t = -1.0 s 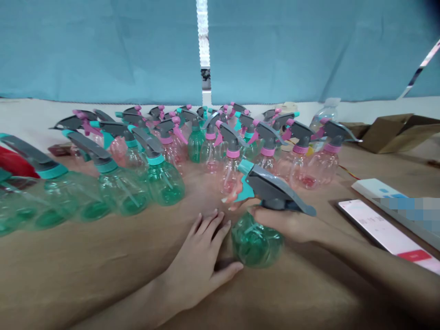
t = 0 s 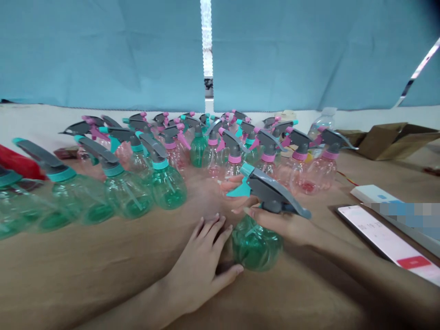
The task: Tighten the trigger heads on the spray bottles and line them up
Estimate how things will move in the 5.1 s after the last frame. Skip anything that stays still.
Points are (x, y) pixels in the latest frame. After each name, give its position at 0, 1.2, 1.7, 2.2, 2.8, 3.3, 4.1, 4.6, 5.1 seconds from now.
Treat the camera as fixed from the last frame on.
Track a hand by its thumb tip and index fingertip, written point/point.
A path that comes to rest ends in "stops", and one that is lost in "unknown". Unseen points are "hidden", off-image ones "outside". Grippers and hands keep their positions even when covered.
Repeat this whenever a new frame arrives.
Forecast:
right hand: (247, 212)/(235, 215) (247, 211)/(241, 188) unknown

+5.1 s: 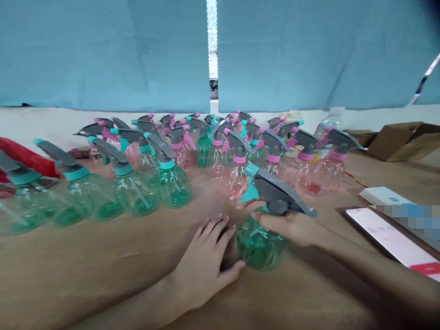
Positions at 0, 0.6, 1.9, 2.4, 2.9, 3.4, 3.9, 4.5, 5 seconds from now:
green spray bottle with teal trigger: (265, 224) (265, 222) (260, 223) (256, 236) (263, 254) (268, 269) (269, 274) (219, 224) (203, 183)
left hand: (242, 266)/(236, 232) (242, 266)/(236, 230) (233, 266)/(231, 233) (222, 264)/(223, 232) (221, 264)/(223, 234) (221, 265)/(222, 233) (223, 264)/(222, 234) (200, 281)/(206, 249) (195, 282)/(203, 252)

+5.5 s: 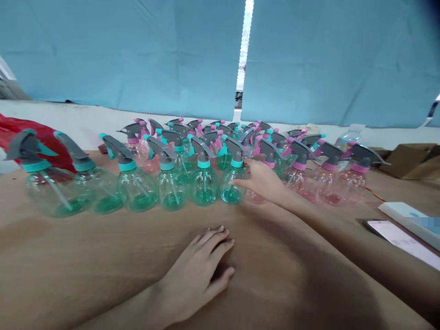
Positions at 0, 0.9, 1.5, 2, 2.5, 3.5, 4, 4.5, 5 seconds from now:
pink spray bottle with pink trigger: (267, 164) (268, 173) (292, 204) (314, 242) (311, 236) (317, 219) (306, 218) (304, 217) (302, 218)
left hand: (230, 269)/(236, 244) (249, 253)/(259, 240) (264, 244)/(259, 212) (304, 284)/(290, 224) (303, 288)/(286, 221) (281, 272)/(264, 227) (276, 263)/(264, 227) stops
right hand: (232, 182)/(240, 170) (259, 176)/(269, 167) (286, 213)/(297, 203) (312, 239)/(292, 193) (293, 215)/(282, 202) (295, 196)/(282, 198) (284, 202)/(272, 192) (279, 206)/(272, 205) (281, 209)/(278, 208)

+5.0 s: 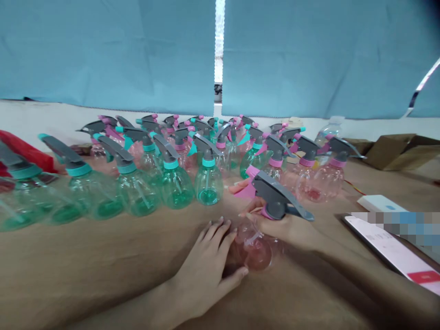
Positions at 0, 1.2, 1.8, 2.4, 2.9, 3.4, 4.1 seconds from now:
pink spray bottle with pink trigger: (264, 226) hidden (254, 221) (249, 220) (250, 220) (250, 221) hidden
left hand: (246, 273)/(238, 233) (245, 273)/(238, 238) (236, 265)/(233, 230) (227, 264)/(226, 230) stops

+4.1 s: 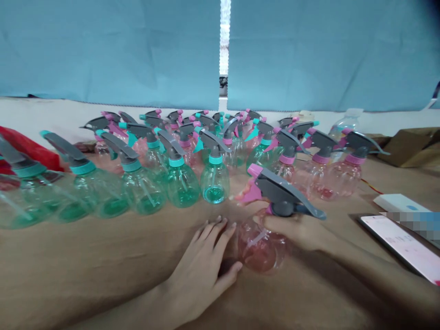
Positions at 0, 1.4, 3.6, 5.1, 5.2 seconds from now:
pink spray bottle with pink trigger: hidden hidden (268, 227) (278, 232) (277, 231)

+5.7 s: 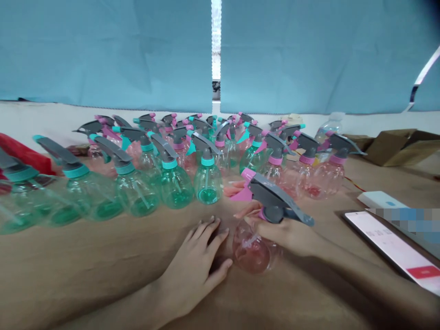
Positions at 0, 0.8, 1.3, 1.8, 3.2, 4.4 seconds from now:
pink spray bottle with pink trigger: (262, 228) (269, 233) hidden hidden (242, 170) (242, 170)
pink spray bottle with pink trigger: (274, 171) (274, 171) (274, 171) (274, 171) (274, 171) (310, 277)
left hand: (227, 262)/(228, 233) (228, 260)/(228, 233) (227, 258)/(228, 232) (228, 259)/(228, 233) (225, 255)/(229, 231) (294, 321)/(269, 231)
right hand: (251, 221)/(232, 206) (257, 224)/(241, 213) unknown

